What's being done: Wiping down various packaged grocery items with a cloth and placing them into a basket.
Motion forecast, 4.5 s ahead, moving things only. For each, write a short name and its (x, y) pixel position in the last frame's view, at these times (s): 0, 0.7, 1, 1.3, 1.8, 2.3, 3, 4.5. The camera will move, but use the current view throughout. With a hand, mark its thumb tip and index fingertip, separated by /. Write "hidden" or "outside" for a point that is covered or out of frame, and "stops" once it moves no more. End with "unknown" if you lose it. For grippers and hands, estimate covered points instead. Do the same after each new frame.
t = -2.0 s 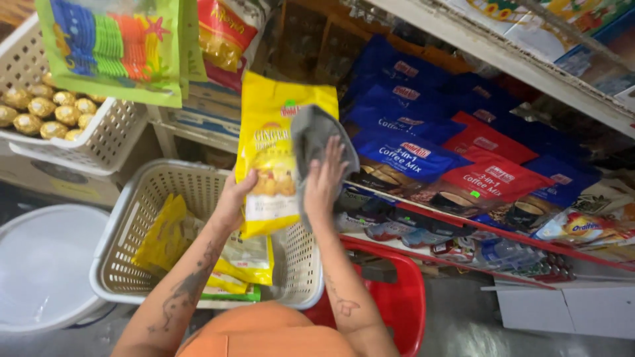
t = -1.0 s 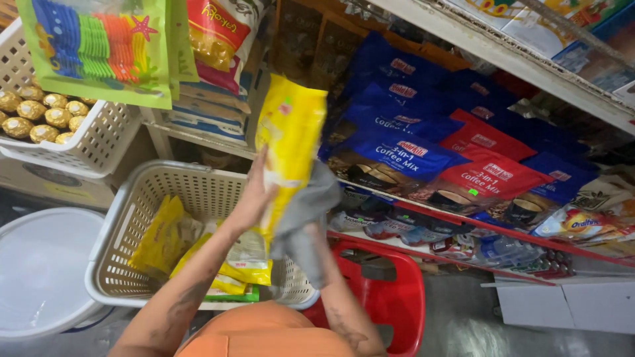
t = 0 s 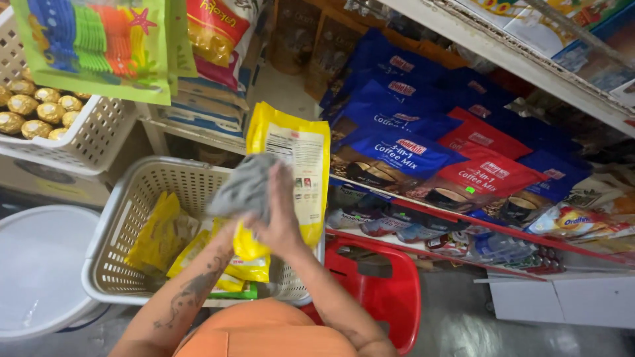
yellow ginger lemon drink pouch: (288, 178) (286, 203) (265, 182) (248, 174) (261, 192) (294, 182) (266, 164) (301, 156)
gray cleaning cloth: (248, 188) (307, 190) (353, 177) (311, 190) (341, 183) (335, 186) (277, 195) (335, 196)
left hand: (256, 194)/(276, 193) (298, 174)/(302, 149) (304, 168)/(301, 163) (314, 167)/(314, 163) (302, 169)/(304, 164) (298, 150)/(299, 123) (274, 178)/(260, 152) (272, 171)/(259, 148)
right hand: (244, 219)/(269, 169) (310, 191)/(305, 173) (357, 177)/(363, 163) (303, 195)/(310, 179) (340, 191)/(339, 191) (321, 184)/(327, 173) (262, 221)/(271, 195) (325, 179)/(330, 167)

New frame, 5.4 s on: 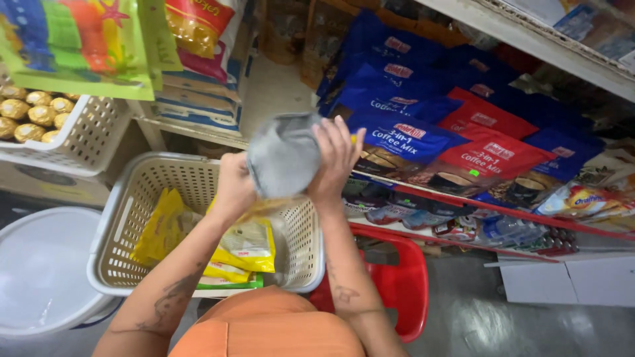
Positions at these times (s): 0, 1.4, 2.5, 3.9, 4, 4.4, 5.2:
yellow ginger lemon drink pouch: (278, 183) (304, 50) (289, 20) (283, 51) (284, 52) (285, 54) (290, 50)
gray cleaning cloth: (284, 156) (334, 104) (312, 66) (296, 83) (292, 89) (286, 90) (271, 130)
left hand: (280, 183)/(272, 171) outside (282, 50)/(269, 10) (267, 72)/(256, 47) (265, 76)/(259, 54) (263, 82)/(252, 59) (259, 146)/(258, 123)
right hand: (313, 145)/(319, 125) (321, 85)/(330, 80) (308, 61)/(310, 54) (290, 98)/(301, 82) (290, 100)/(302, 82) (287, 99)/(302, 75) (271, 143)/(274, 128)

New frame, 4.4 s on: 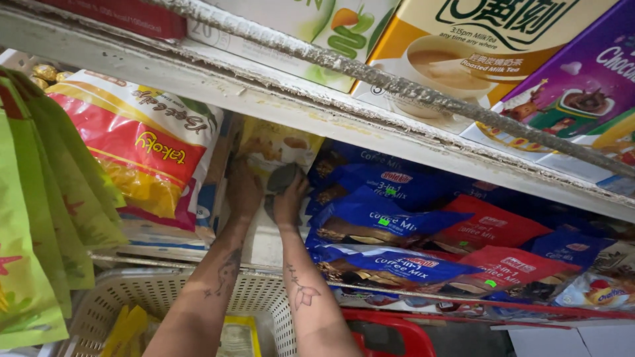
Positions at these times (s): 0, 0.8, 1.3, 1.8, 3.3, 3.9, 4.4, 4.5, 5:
yellow ginger lemon drink pouch: (280, 151) (293, 148) stops
yellow ginger lemon drink pouch: (238, 338) (238, 338) (238, 338) (237, 353) (289, 321) (310, 352) (332, 319) (316, 308) (267, 344)
gray cleaning cloth: (282, 182) (269, 246) outside (253, 338) (339, 356) outside outside outside (337, 328)
left hand: (256, 177)/(242, 155) (258, 273)/(254, 244) outside (229, 343)/(231, 335) (240, 347)/outside outside/(295, 340) (296, 355)/(252, 328) (290, 351)/(265, 324) outside/(278, 324)
right hand: (283, 190)/(299, 165) (270, 257)/(273, 239) outside/(235, 353) (251, 350)/(256, 336) (373, 324)/(357, 300) outside/(388, 333) outside/(424, 353) outside outside/(330, 327)

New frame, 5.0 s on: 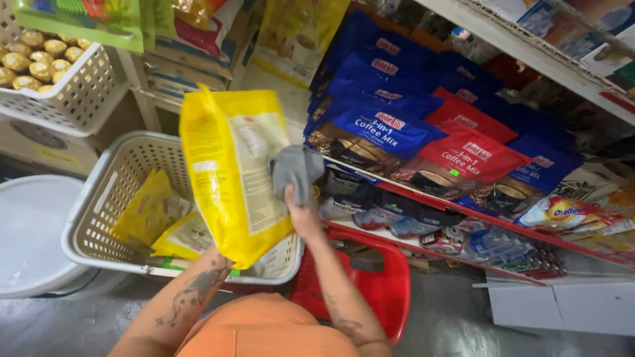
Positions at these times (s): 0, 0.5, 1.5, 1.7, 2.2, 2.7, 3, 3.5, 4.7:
yellow ginger lemon drink pouch: (241, 174) (240, 161) (240, 147) (241, 162) (242, 167) (220, 142) (229, 163) (216, 153) (262, 161)
gray cleaning cloth: (297, 172) (279, 143) (281, 145) (283, 154) (308, 156) (291, 188) (297, 168) (293, 172) (315, 184)
left hand: (250, 165)/(251, 149) (198, 199)/(200, 175) (209, 141)/(188, 101) (228, 153)/(245, 134) (262, 148)/(256, 135) (284, 144)/(281, 138) (274, 140)/(276, 136) (265, 132)/(266, 127) (182, 148)/(170, 71)
right hand: (291, 188)/(292, 178) (258, 159)/(273, 144) (253, 142)/(259, 128) (256, 154)/(258, 140) (301, 159)/(304, 144) (287, 182)/(289, 172) (279, 173)/(288, 152) (266, 174)/(274, 155) (299, 155)/(306, 145)

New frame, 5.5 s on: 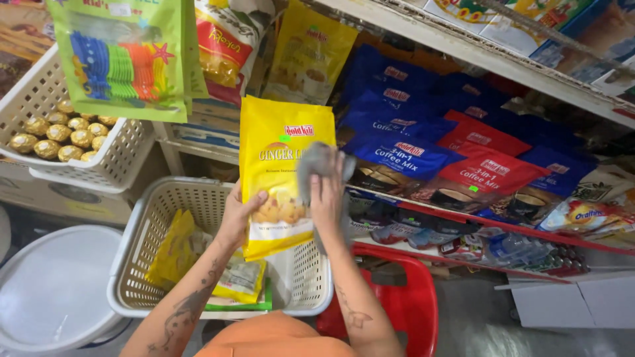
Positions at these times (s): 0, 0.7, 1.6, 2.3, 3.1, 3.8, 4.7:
yellow ginger lemon drink pouch: (285, 174) (273, 181) (273, 188) (273, 187) (291, 202) (268, 194) (273, 191)
gray cleaning cloth: (321, 174) (301, 197) (283, 226) (292, 201) (321, 202) (340, 214) (326, 190)
left hand: (267, 196)/(265, 177) (248, 196)/(250, 183) (295, 206)/(285, 174) (290, 202)/(284, 177) (306, 191)/(299, 154) (336, 182)/(324, 178) (328, 178)/(322, 174)
right hand: (306, 185)/(316, 162) (317, 196)/(322, 179) (280, 223)/(266, 190) (291, 199)/(310, 167) (312, 189)/(314, 178) (315, 211)/(326, 191) (311, 198)/(316, 180)

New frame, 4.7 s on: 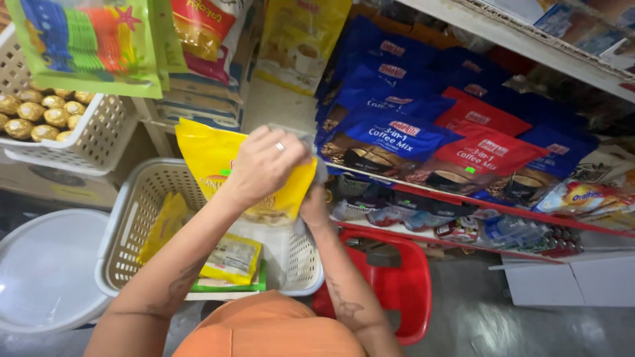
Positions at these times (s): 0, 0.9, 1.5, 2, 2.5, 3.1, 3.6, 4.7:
yellow ginger lemon drink pouch: (248, 174) (290, 188) (293, 156) (273, 142) (261, 147) (261, 140) (258, 181) (261, 175)
gray cleaning cloth: (313, 174) (326, 207) (352, 151) (320, 141) (330, 165) (257, 206) (237, 216) (250, 168)
left hand: (309, 161)/(301, 156) (295, 159)/(285, 129) (264, 199)/(264, 170) (255, 187)/(245, 157) (229, 190)/(230, 164) (288, 185)/(273, 139) (274, 184)/(258, 144) (253, 167)/(248, 139)
right hand: (297, 182)/(302, 163) (333, 171)/(328, 167) (330, 141)/(329, 148) (297, 156)/(303, 144) (319, 164)/(306, 155) (233, 239)/(254, 193) (219, 243)/(217, 206) (233, 175)/(247, 153)

